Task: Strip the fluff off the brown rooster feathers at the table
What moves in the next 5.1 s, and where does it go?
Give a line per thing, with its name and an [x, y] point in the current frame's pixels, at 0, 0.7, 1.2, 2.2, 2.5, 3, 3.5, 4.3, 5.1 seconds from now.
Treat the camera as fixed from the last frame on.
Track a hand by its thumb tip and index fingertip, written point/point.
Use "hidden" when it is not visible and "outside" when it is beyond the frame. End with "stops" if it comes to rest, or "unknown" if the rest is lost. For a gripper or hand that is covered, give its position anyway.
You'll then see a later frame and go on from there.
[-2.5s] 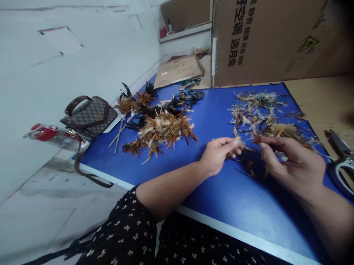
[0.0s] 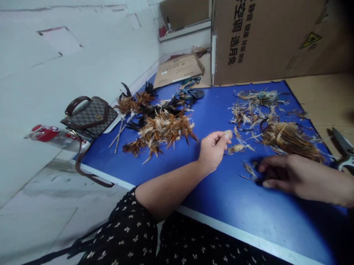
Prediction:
small bunch of brown rooster feathers: [227, 136] [241, 144] [244, 150] [243, 156] [245, 156] [244, 158] [243, 161] [243, 151] [245, 149]
left hand: [231, 132]/[229, 138] [244, 139]/[241, 143] [248, 146]/[246, 151] [253, 152]/[247, 156] [253, 153]/[245, 157] [253, 154]/[246, 158] [254, 154]/[246, 159] [251, 147]/[244, 159] [251, 144]/[248, 156]
right hand: [260, 183]/[266, 177] [250, 155]/[248, 152] [260, 144]/[254, 143] [251, 150]/[248, 148] [253, 153]/[250, 151] [253, 152]/[250, 152] [252, 154]/[248, 153] [253, 154]/[245, 147] [291, 108]/[292, 111]

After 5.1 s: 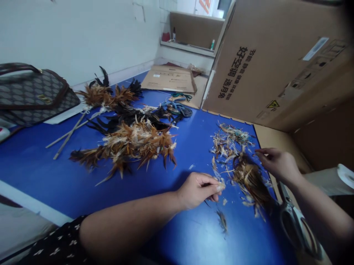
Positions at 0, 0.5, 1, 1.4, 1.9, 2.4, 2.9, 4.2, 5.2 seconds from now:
small bunch of brown rooster feathers: [220, 188] [219, 184] [218, 185] [218, 184] [218, 184] [218, 185] [219, 184] [214, 180] [211, 180]
left hand: [228, 188]/[220, 194] [224, 183]/[218, 191] [224, 185]/[217, 192] [224, 184]/[218, 191] [224, 184]/[217, 191] [223, 185]/[219, 192] [225, 186]/[218, 192] [214, 180]/[215, 184] [210, 177]/[210, 181]
right hand: [256, 152]/[256, 154] [243, 143]/[247, 148] [247, 138]/[247, 135] [231, 147]/[236, 150] [244, 146]/[244, 147] [232, 148]/[235, 150] [246, 139]/[247, 141] [225, 186]/[222, 183] [217, 191]/[211, 190]

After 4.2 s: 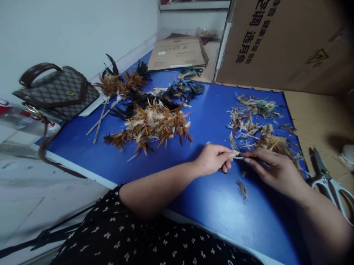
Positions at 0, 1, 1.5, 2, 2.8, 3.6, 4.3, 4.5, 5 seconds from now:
small bunch of brown rooster feathers: [233, 155] [230, 155] [235, 156] [231, 154] [232, 152] [233, 164] [232, 160] [232, 160] [235, 160]
left hand: [234, 156]/[235, 159] [229, 153]/[229, 157] [237, 155]/[234, 159] [233, 152]/[230, 152] [236, 150]/[232, 150] [236, 157]/[239, 158] [240, 153]/[232, 154] [239, 152]/[234, 155] [235, 156]/[235, 159]
right hand: [246, 160]/[242, 157] [237, 165]/[230, 165] [241, 160]/[240, 161] [238, 162]/[236, 162] [232, 164]/[234, 160] [238, 158]/[238, 160] [240, 157]/[237, 155] [238, 156]/[237, 156] [236, 155]/[239, 156]

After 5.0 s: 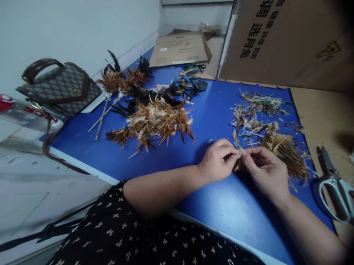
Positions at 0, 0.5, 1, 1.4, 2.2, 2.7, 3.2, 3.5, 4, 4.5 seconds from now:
small bunch of brown rooster feathers: [240, 158] [240, 168] [241, 167] [236, 159] [235, 154] [236, 163] [236, 164] [236, 167] [237, 170] [235, 171]
left hand: [239, 154]/[240, 157] [241, 163]/[246, 166] [240, 164]/[242, 168] [236, 155]/[236, 159] [241, 152]/[233, 149] [238, 154]/[237, 159] [246, 152]/[234, 150] [250, 158]/[238, 152] [250, 162]/[237, 153] [244, 158]/[238, 154]
right hand: [241, 152]/[243, 154] [243, 153]/[243, 155] [246, 151]/[243, 156] [243, 152]/[243, 155] [234, 155]/[236, 158] [235, 155]/[242, 158] [244, 154]/[245, 157] [246, 152]/[247, 154] [247, 155]/[247, 156] [245, 158]/[245, 159]

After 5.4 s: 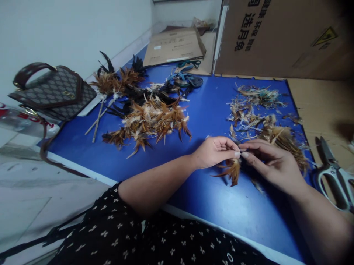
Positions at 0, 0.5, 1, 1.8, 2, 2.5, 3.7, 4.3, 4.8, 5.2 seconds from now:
small bunch of brown rooster feathers: [233, 167] [235, 166] [230, 166] [230, 148] [230, 148] [235, 153] [231, 150] [233, 141] [234, 148] [232, 147]
left hand: [248, 159]/[238, 152] [244, 156]/[231, 152] [244, 160]/[231, 156] [237, 147]/[230, 150] [237, 147]/[232, 150] [244, 154]/[237, 154] [237, 148]/[228, 149] [221, 126]/[223, 129] [237, 152]/[242, 148] [240, 143]/[233, 144]
right hand: [243, 154]/[240, 149] [240, 158]/[240, 159] [239, 154]/[236, 148] [237, 151]/[237, 145] [238, 149]/[236, 145] [241, 154]/[239, 154] [234, 157]/[240, 160] [245, 151]/[250, 157] [241, 156]/[243, 162] [248, 151]/[246, 146]

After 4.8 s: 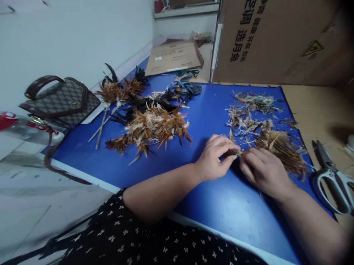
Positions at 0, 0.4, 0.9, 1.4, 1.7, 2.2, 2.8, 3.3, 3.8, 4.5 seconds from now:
left hand: [236, 157]/[240, 153] [238, 148]/[232, 149] [240, 152]/[232, 151] [240, 154]/[231, 152] [238, 154]/[231, 152] [239, 151]/[229, 151] [238, 152]/[231, 151] [244, 152]/[235, 152] [241, 148]/[231, 152] [240, 148]/[231, 153]
right hand: [240, 160]/[243, 166] [247, 155]/[245, 150] [244, 156]/[245, 158] unknown

